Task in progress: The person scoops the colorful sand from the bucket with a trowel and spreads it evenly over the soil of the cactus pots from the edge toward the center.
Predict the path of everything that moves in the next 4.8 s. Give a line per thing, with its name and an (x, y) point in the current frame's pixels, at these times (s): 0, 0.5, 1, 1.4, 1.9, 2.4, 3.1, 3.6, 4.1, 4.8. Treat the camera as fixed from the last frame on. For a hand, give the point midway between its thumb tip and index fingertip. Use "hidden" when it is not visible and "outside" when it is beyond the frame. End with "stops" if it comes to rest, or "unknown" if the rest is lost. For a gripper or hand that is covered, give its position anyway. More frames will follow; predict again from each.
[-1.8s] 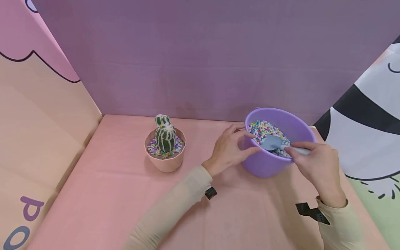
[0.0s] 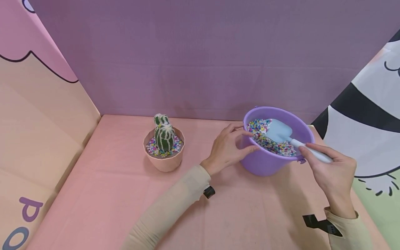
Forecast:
light blue trowel: (291, 140) (289, 139) (283, 138) (274, 139) (257, 141) (241, 142) (215, 144) (206, 142) (202, 142) (201, 142)
left hand: (261, 141) (255, 141) (239, 142) (222, 147) (197, 153) (172, 155) (160, 152) stops
right hand: (309, 145) (308, 145) (301, 145) (292, 145) (277, 147) (261, 148) (233, 148) (223, 146) (217, 147) (216, 149)

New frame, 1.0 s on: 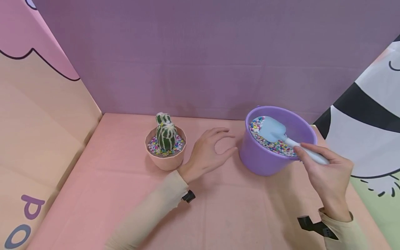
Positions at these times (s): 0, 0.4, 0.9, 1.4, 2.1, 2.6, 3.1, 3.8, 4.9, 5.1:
light blue trowel: (285, 138) (276, 139) (260, 141) (243, 142) (217, 143) (208, 141) (204, 141) (203, 141) (199, 141) (197, 142)
left hand: (241, 142) (224, 146) (199, 152) (174, 154) (161, 150) (160, 150) (160, 150) (160, 152) stops
right hand: (304, 145) (295, 145) (279, 146) (263, 148) (235, 148) (225, 145) (219, 147) (218, 148) (213, 150) (212, 151)

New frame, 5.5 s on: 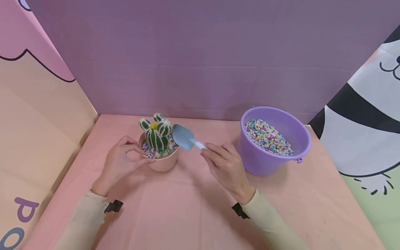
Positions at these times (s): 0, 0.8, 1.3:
light blue trowel: (194, 142) (219, 135) (240, 137)
left hand: (158, 158) (160, 153) (190, 154)
right hand: (210, 151) (237, 141) (257, 140)

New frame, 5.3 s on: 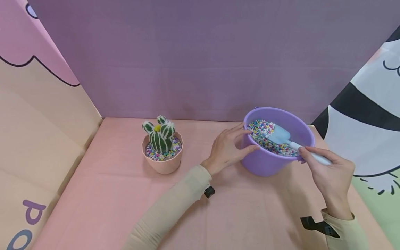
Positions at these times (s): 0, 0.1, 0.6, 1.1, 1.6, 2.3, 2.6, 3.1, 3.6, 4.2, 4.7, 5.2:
light blue trowel: (289, 142) (289, 142) (289, 141) (280, 142) (265, 144) (241, 144) (234, 145) (220, 147) (208, 147) (200, 145) stops
left hand: (260, 139) (260, 139) (257, 136) (244, 141) (228, 146) (202, 151) (189, 153) (163, 153) (158, 154) (157, 155) (157, 156) (158, 158)
right hand: (308, 147) (308, 147) (309, 147) (300, 148) (287, 149) (262, 149) (255, 149) (239, 151) (227, 150) (217, 148) (213, 147) (212, 148)

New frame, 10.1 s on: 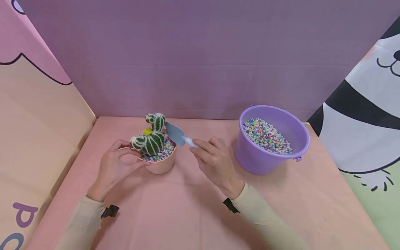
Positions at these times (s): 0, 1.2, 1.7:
light blue trowel: (184, 138) (205, 135) (224, 130)
left hand: (153, 160) (139, 140) (178, 145)
right hand: (200, 148) (223, 139) (242, 135)

